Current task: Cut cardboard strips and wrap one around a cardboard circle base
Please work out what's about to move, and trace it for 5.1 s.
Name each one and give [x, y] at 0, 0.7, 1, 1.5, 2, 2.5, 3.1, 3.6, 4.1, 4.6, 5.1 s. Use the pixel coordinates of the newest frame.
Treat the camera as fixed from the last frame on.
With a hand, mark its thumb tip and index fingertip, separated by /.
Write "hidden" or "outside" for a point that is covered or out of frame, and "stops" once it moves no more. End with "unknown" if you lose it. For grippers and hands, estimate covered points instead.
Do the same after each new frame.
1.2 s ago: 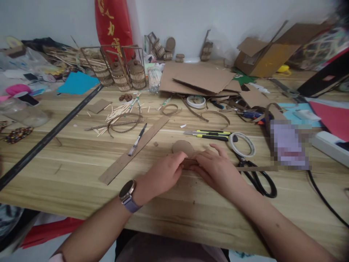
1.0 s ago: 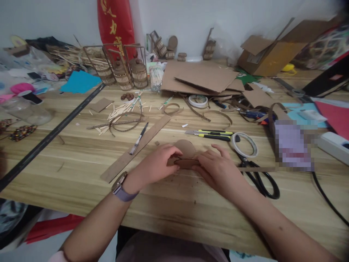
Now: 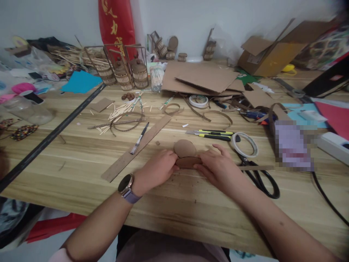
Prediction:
round cardboard base disc: [188, 162] [203, 145] [200, 147] [199, 148] [190, 148] [175, 139] [182, 145] [184, 147] [180, 143] [185, 148] [186, 151]
notched cardboard strip: [237, 167] [217, 167] [219, 173] [226, 175] [222, 168] [227, 148] [232, 144] [232, 144] [231, 144] [231, 144] [226, 145]
left hand: [176, 166]/[179, 165] [187, 155]/[182, 151] [193, 158]/[191, 156] [191, 155]/[192, 158] [194, 155]/[191, 152] [181, 143]/[178, 141] [187, 149]/[186, 147] [188, 152]/[188, 148] [186, 147]/[185, 146] [189, 152]/[190, 150] [189, 155]/[191, 152]
right hand: [197, 163]/[201, 168] [205, 152]/[200, 149] [202, 154]/[196, 152] [201, 155]/[198, 159] [204, 155]/[201, 152] [199, 152]/[198, 149] [204, 150]/[203, 150] [204, 151]/[203, 150] [205, 151]/[205, 151] [203, 152]/[203, 152] [200, 154]/[202, 154]

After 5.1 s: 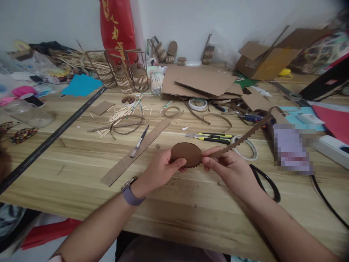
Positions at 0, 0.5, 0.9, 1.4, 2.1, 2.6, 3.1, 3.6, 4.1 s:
round cardboard base disc: [186, 154] [188, 157] [189, 152] [183, 153] [184, 155] [185, 159] [182, 161] [180, 160] [182, 162]
notched cardboard strip: [226, 149] [212, 155] [215, 154] [205, 157] [204, 158] [202, 161] [199, 165] [197, 163] [197, 167]
left hand: [189, 159]/[190, 156] [188, 162]/[187, 158] [194, 161]/[190, 155] [192, 158]/[190, 158] [192, 161]/[190, 162] [192, 165]/[191, 161] [190, 162]/[187, 156] [189, 160]/[188, 154] [190, 164]/[188, 158]
right hand: [200, 158]/[201, 158] [196, 161]/[200, 164] [197, 160]/[202, 170] [197, 160]/[195, 157] [197, 161]/[197, 160] [195, 164]/[199, 169] [189, 171]/[189, 170] [200, 159]/[199, 159] [199, 160]/[199, 162]

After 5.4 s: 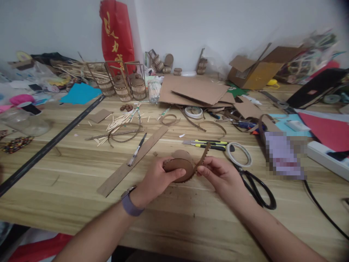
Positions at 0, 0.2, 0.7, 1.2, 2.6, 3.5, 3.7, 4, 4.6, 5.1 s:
round cardboard base disc: [179, 170] [180, 171] [181, 175] [179, 169] [184, 181] [184, 182] [184, 182] [184, 180] [184, 180] [186, 183]
notched cardboard strip: [194, 173] [193, 174] [194, 172] [192, 172] [183, 174] [183, 176] [183, 176] [182, 174] [181, 174] [184, 167]
left hand: [186, 171]/[185, 164] [187, 172]/[185, 166] [189, 178]/[185, 172] [185, 166]/[178, 156] [191, 182]/[181, 184] [197, 183]/[186, 186] [195, 183]/[186, 185] [194, 182]/[185, 184] [193, 182]/[182, 184] [181, 158]/[201, 177]
right hand: [196, 167]/[196, 169] [195, 168]/[197, 172] [192, 172]/[192, 176] [191, 170]/[194, 175] [191, 175]/[188, 176] [190, 177]/[189, 180] [191, 177]/[189, 178] [194, 175]/[191, 174] [192, 176]/[188, 176] [194, 171]/[192, 169]

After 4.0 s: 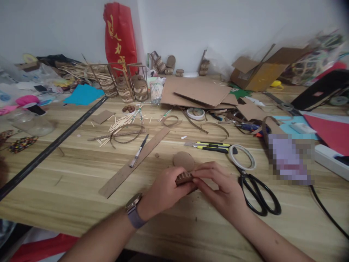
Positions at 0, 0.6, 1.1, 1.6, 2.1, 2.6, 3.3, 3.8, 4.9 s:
round cardboard base disc: [186, 183] [186, 183] [188, 186] [185, 185] [185, 187] [184, 184] [184, 177] [185, 174] [185, 166]
notched cardboard strip: [184, 177] [183, 176] [187, 169] [187, 170] [187, 173] [190, 177] [193, 168] [187, 158] [185, 151]
left hand: [196, 184]/[187, 187] [195, 185]/[184, 187] [183, 161]/[204, 180] [185, 167]/[198, 180] [187, 172]/[194, 179] [187, 177]/[185, 179] [195, 191]/[186, 176] [188, 168]/[187, 171] [188, 167]/[188, 165]
right hand: [196, 177]/[193, 177] [194, 179]/[190, 179] [196, 173]/[194, 171] [194, 179]/[191, 173] [194, 176]/[189, 175] [194, 178]/[190, 174] [193, 171]/[197, 184] [196, 169]/[200, 182] [189, 179]/[190, 183]

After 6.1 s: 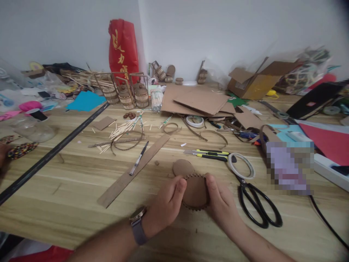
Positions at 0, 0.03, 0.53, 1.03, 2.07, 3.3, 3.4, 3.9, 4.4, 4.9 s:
round cardboard base disc: [195, 192] [194, 193] [197, 205] [198, 193] [185, 179] [189, 199] [189, 197] [223, 148] [228, 146] [233, 143]
notched cardboard strip: [195, 176] [194, 176] [195, 187] [197, 175] [176, 175] [183, 202] [182, 200] [216, 146] [222, 147] [230, 148]
curled notched cardboard strip: [127, 148] [127, 148] [127, 148] [127, 148] [127, 148] [127, 148] [127, 148] [127, 148] [127, 148] [134, 141]
left hand: [185, 177]/[186, 194] [184, 176]/[185, 193] [189, 185]/[188, 199] [188, 180]/[189, 197] [193, 194]/[183, 162] [183, 170]/[197, 171] [180, 169]/[195, 172] [169, 175]/[172, 176] [136, 150]/[137, 152] [131, 146]/[132, 149]
right hand: [207, 174]/[203, 190] [207, 174]/[201, 189] [199, 179]/[206, 198] [208, 172]/[204, 189] [208, 182]/[195, 167] [179, 209]/[178, 173] [182, 207]/[178, 174] [213, 149]/[217, 136] unknown

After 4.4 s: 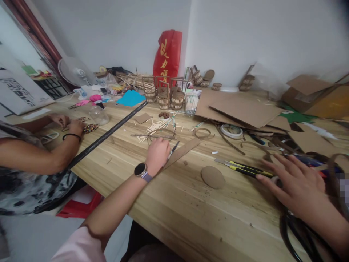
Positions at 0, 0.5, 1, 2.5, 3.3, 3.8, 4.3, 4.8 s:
round cardboard base disc: [273, 166] [281, 165] stops
notched cardboard strip: [266, 166] [277, 169] stops
curled notched cardboard strip: [162, 138] [168, 138] [227, 197] [275, 229] [258, 227] [243, 219] stops
thin white tape roll: [279, 183] [279, 183] [279, 183] [279, 183] [270, 178] [240, 187] [240, 183] [240, 205]
left hand: [169, 147]/[169, 148] [164, 142]/[163, 145] [217, 197]/[214, 199] [219, 184]/[215, 182] [239, 210]/[232, 206] [227, 186]/[225, 185] [227, 182]/[221, 185] [227, 189]/[226, 193]

